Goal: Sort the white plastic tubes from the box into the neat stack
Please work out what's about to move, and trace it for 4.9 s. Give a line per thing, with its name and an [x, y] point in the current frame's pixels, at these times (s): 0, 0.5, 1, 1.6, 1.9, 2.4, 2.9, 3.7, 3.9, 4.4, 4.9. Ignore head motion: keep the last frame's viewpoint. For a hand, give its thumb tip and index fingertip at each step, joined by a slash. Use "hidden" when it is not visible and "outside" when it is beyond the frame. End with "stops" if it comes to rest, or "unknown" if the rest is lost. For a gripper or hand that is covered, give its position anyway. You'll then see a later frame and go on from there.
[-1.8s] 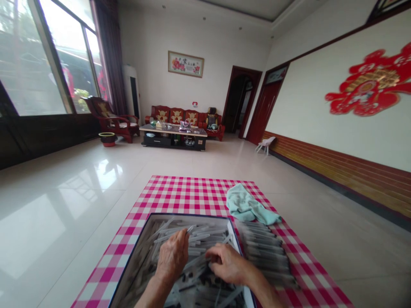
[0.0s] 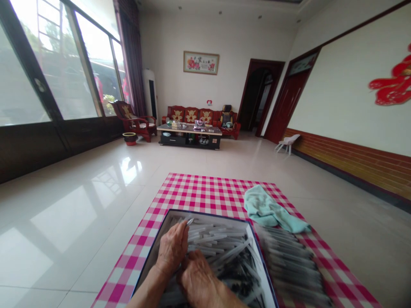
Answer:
white translucent plastic tube: [188, 223] [190, 223] [203, 232] [207, 237] [207, 238] [206, 240] [206, 239] [214, 238] [217, 238] [216, 238] [218, 234]
left hand: [186, 228]/[189, 224] [187, 228]/[190, 223] [197, 237]/[203, 228] [202, 244]/[207, 240] [203, 245]/[204, 251] [203, 246]/[202, 254] [200, 247]/[204, 251] [213, 240]/[215, 256] [217, 240]/[217, 257] [219, 238]/[218, 255] [214, 238]/[219, 230]
right hand: [188, 283]/[175, 281] [183, 281]/[174, 267] [219, 234]/[213, 233] [219, 236]/[213, 237] [214, 237]/[210, 236] [210, 239]/[208, 237] [211, 237]/[210, 236] [222, 233]/[211, 226] [224, 230]/[214, 227] [222, 229]/[214, 229] [225, 227]/[215, 223]

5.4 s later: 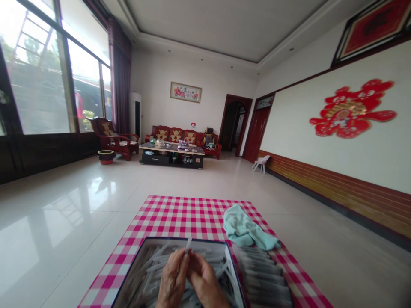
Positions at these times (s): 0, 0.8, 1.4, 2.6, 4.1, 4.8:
white translucent plastic tube: [187, 248] [260, 259] hidden hidden hidden hidden
left hand: [187, 256]/[190, 251] [184, 262]/[184, 250] [186, 264]/[188, 254] [164, 302]/outside [191, 273]/[190, 267] [185, 295]/[193, 290]
right hand: [186, 267]/[184, 255] [275, 268]/[267, 265] [264, 278]/[255, 271] outside outside [206, 307]/[201, 283]

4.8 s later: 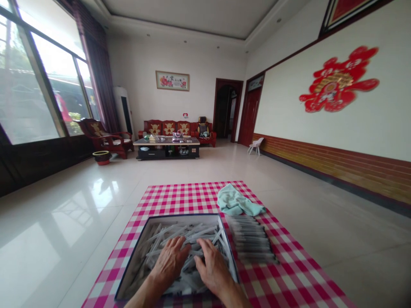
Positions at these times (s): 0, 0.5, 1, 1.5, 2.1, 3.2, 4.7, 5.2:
white translucent plastic tube: hidden hidden hidden [189, 239] [190, 233] [199, 230] [191, 234] [190, 233]
left hand: [184, 252]/[191, 249] [175, 242]/[180, 231] [176, 223]/[180, 223] [186, 237]/[189, 243] [186, 235]/[190, 228] [190, 241]/[195, 241] [187, 238]/[192, 234] [189, 236]/[193, 232]
right hand: [200, 257]/[196, 242] [205, 249]/[200, 250] [204, 251]/[198, 250] [208, 251]/[199, 246] [208, 254]/[201, 256] [210, 225]/[216, 218] [205, 239]/[200, 237] [205, 252]/[203, 253]

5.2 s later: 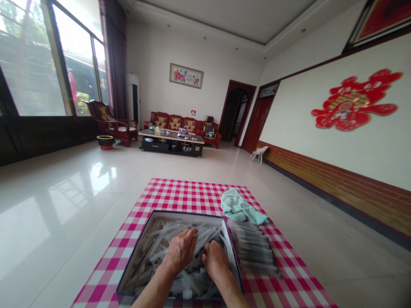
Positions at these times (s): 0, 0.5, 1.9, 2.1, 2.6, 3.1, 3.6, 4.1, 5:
white translucent plastic tube: [196, 234] [200, 238] [199, 240] [199, 241] [201, 241] [200, 240] hidden hidden hidden
left hand: [195, 237]/[199, 233] [196, 240]/[201, 241] [197, 242]/[198, 250] [198, 244]/[197, 253] [198, 245]/[198, 252] [199, 245]/[198, 252] [193, 237]/[194, 225] [187, 233]/[188, 240] [188, 258]/[193, 249]
right hand: [207, 254]/[204, 255] [210, 238]/[205, 234] [204, 240]/[200, 242] [204, 238]/[202, 247] [206, 240]/[204, 246] [206, 239]/[205, 248] [214, 236]/[209, 251] [203, 246]/[195, 266] [208, 262]/[201, 263]

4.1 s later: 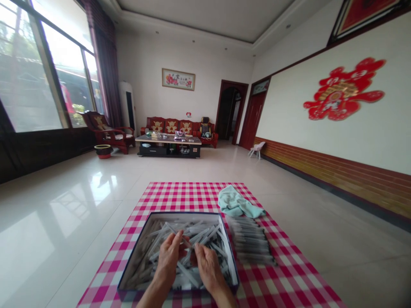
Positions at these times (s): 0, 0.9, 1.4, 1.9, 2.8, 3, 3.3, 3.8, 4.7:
white translucent plastic tube: hidden hidden [198, 245] [199, 246] [195, 253] [196, 254] [196, 250] [204, 237] [248, 247]
left hand: [182, 230]/[185, 237] [185, 253]/[190, 245] [186, 257]/[192, 249] [185, 256]/[192, 249] [188, 257]/[188, 266] [187, 259]/[189, 266] [187, 258]/[191, 264] [191, 260]/[188, 235] [189, 259]/[189, 250]
right hand: [198, 241]/[192, 260] [205, 257]/[198, 258] [207, 241]/[203, 235] [208, 240]/[205, 241] [203, 249]/[201, 253] [203, 251]/[201, 255] [202, 250]/[199, 246] [205, 234]/[202, 232] [256, 254]/[246, 252]

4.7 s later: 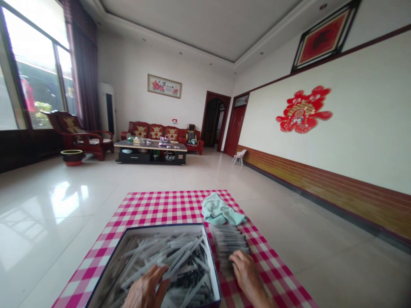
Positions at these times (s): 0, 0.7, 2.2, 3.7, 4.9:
white translucent plastic tube: hidden hidden hidden [178, 240] [165, 265]
left hand: [168, 279]/[169, 268] [162, 273]/[164, 284] [160, 270]/[167, 253] [163, 268]/[169, 255] [162, 267]/[165, 269]
right hand: [238, 263]/[228, 261] [205, 260]/[197, 264] [186, 275]/[178, 279] [177, 242]/[190, 225] [170, 263]/[163, 270]

